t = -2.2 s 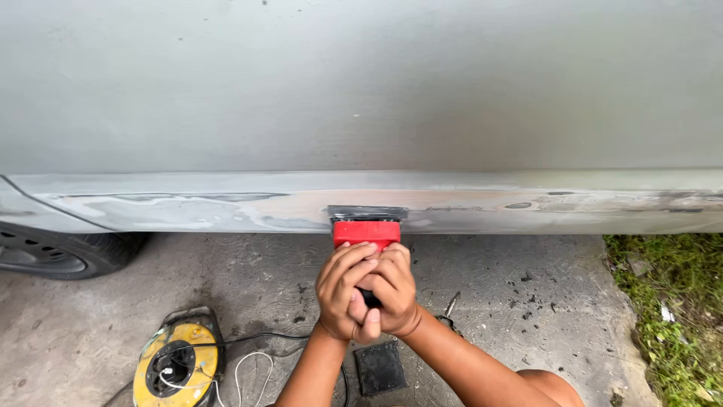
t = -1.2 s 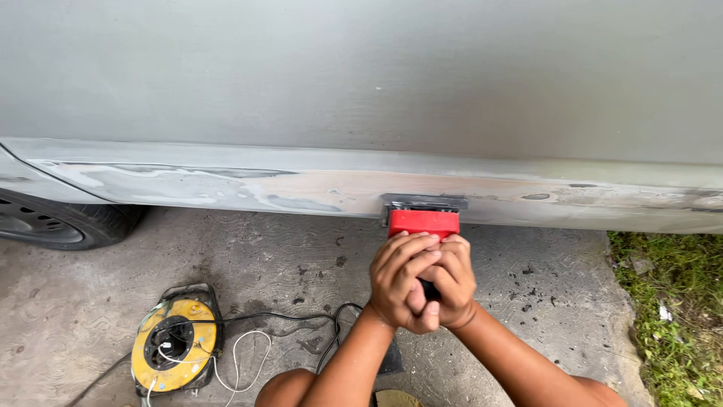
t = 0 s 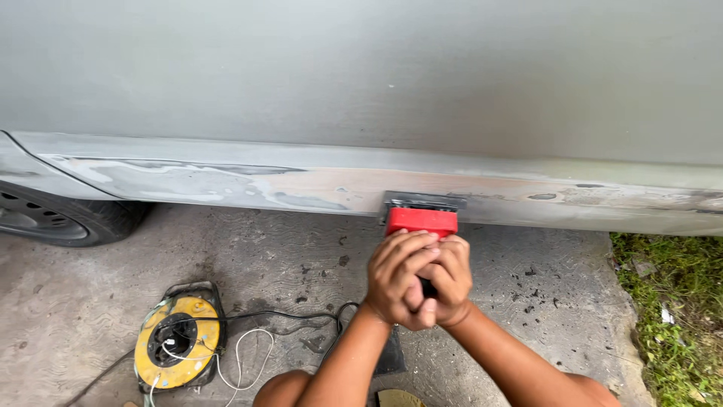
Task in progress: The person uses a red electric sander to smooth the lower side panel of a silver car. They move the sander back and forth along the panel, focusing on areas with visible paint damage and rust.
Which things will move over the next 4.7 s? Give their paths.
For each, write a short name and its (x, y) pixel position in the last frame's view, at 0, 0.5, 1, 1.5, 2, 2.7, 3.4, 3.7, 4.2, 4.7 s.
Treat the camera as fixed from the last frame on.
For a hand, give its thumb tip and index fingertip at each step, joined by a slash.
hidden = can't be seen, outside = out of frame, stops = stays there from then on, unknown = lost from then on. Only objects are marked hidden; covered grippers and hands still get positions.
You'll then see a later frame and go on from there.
red electric sander: (421, 222) (418, 221) (494, 224) (383, 207) (534, 221) (416, 209) (499, 226) (485, 219) (477, 216) (564, 212)
left hand: (436, 305)/(440, 253) (422, 297)/(425, 251) (515, 312)/(521, 259) (384, 298)/(385, 238) (567, 317)/(575, 257) (418, 290)/(422, 244) (512, 310)/(520, 265) (490, 301)/(499, 257) (476, 295)/(474, 248) (576, 312)/(577, 248)
right hand: (408, 288)/(414, 269) (401, 286)/(403, 268) (497, 301)/(498, 271) (358, 268)/(364, 259) (530, 287)/(534, 271) (401, 271)/(398, 255) (492, 294)/(487, 272) (475, 284)/(467, 270) (463, 273)/(456, 266) (544, 277)/(536, 267)

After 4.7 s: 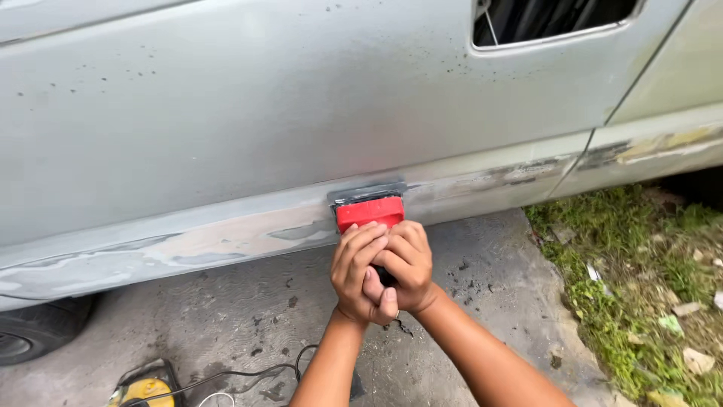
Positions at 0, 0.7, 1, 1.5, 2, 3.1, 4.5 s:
red electric sander: (369, 214) (320, 224) (325, 225) (353, 230) (329, 219) (335, 224) (341, 225)
left hand: (394, 290)/(386, 239) (340, 298)/(338, 249) (348, 296)/(344, 247) (373, 293)/(372, 253) (353, 290)/(351, 243) (357, 296)/(353, 247) (368, 296)/(365, 247)
right hand: (366, 269)/(369, 262) (316, 280)/(322, 271) (323, 281)/(330, 271) (363, 280)/(367, 270) (336, 275)/(344, 260) (336, 277)/(339, 267) (358, 271)/(364, 255)

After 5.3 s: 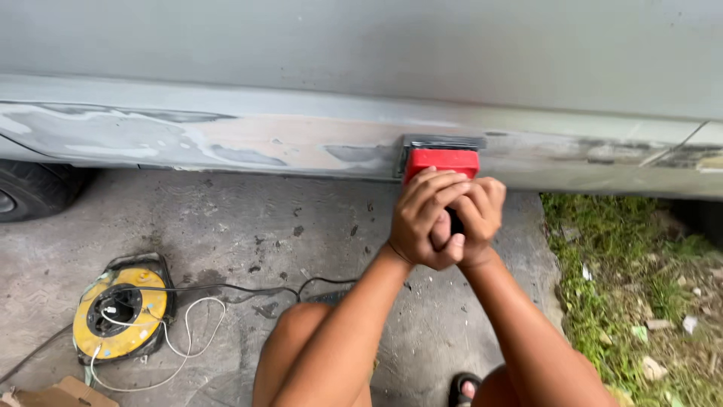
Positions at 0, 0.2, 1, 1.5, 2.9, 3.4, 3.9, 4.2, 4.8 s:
red electric sander: (442, 163) (444, 163) (434, 162) (480, 162) (404, 167) (416, 172) (419, 166) (356, 165) (468, 155)
left hand: (462, 238)/(471, 187) (464, 241)/(477, 189) (451, 240)/(458, 186) (496, 246)/(511, 193) (416, 246)/(430, 195) (428, 250)/(437, 197) (435, 246)/(447, 196) (362, 237)/(371, 188) (490, 238)/(506, 183)
right hand: (438, 214)/(443, 201) (444, 215)/(447, 201) (425, 214)/(428, 202) (473, 219)/(474, 205) (390, 229)/(399, 209) (399, 230)/(406, 213) (407, 229)/(417, 211) (336, 217)/(341, 207) (463, 215)/(469, 201)

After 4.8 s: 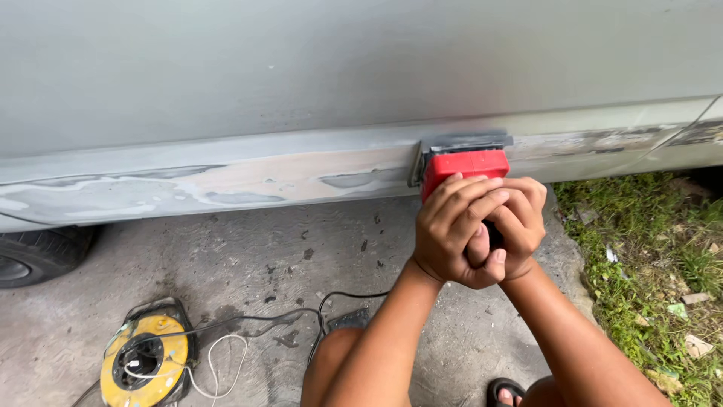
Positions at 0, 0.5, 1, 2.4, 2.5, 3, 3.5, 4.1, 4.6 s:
red electric sander: (464, 168) (312, 186) (514, 167) (427, 174) (396, 176) (505, 174) (402, 176) (425, 176) (489, 175)
left hand: (502, 253)/(509, 195) (320, 267)/(316, 212) (559, 253)/(557, 196) (452, 262)/(455, 205) (413, 260)/(413, 207) (539, 254)/(542, 199) (418, 260)/(415, 207) (451, 264)/(451, 208) (522, 261)/(516, 205)
right hand: (470, 231)/(475, 213) (290, 247)/(294, 236) (517, 243)/(518, 214) (417, 240)/(418, 223) (382, 240)/(386, 225) (502, 234)/(504, 220) (388, 236)/(391, 224) (416, 241)/(418, 224) (484, 234)/(487, 224)

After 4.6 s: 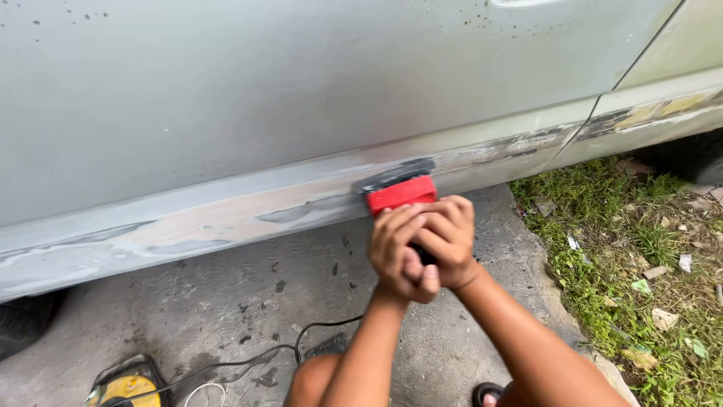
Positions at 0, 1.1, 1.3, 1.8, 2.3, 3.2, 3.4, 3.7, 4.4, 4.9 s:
red electric sander: (400, 194) (371, 202) (311, 214) (412, 197) (256, 234) (379, 199) (300, 205) (178, 233) (439, 181) (243, 222)
left hand: (435, 273)/(426, 220) (400, 276)/(394, 226) (332, 289)/(332, 238) (448, 271)/(438, 219) (276, 308)/(276, 256) (418, 272)/(416, 217) (339, 288)/(339, 231) (178, 318)/(188, 256) (493, 253)/(490, 197) (273, 303)/(275, 248)
right hand: (404, 250)/(410, 239) (374, 258)/(378, 242) (307, 273)/(314, 259) (420, 250)/(428, 238) (250, 300)/(259, 280) (407, 247)/(414, 234) (320, 272)/(330, 243) (161, 307)/(172, 280) (492, 219)/(488, 209) (256, 291)/(267, 266)

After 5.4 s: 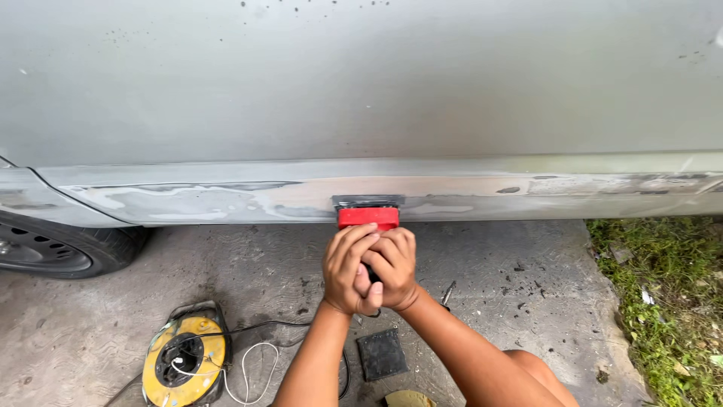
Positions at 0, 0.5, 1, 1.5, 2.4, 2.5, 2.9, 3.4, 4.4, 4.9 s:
red electric sander: (368, 218) (550, 210) (528, 215) (466, 212) (588, 220) (589, 218) (551, 215) (480, 212) (560, 224) (450, 230)
left hand: (380, 287)/(379, 237) (596, 299)/(596, 238) (493, 236)/(445, 202) (426, 218)/(386, 196) (575, 232)/(513, 198) (576, 231)/(514, 197) (541, 227)/(477, 196) (456, 221)/(407, 194) (554, 259)/(516, 208) (437, 260)/(429, 240)
right hand: (358, 268)/(360, 258) (556, 266)/(558, 249) (541, 253)/(537, 231) (468, 249)/(468, 231) (612, 257)/(599, 235) (614, 256)/(602, 233) (573, 257)/(562, 232) (487, 253)/(482, 231) (570, 265)/(563, 242) (446, 263)/(446, 249)

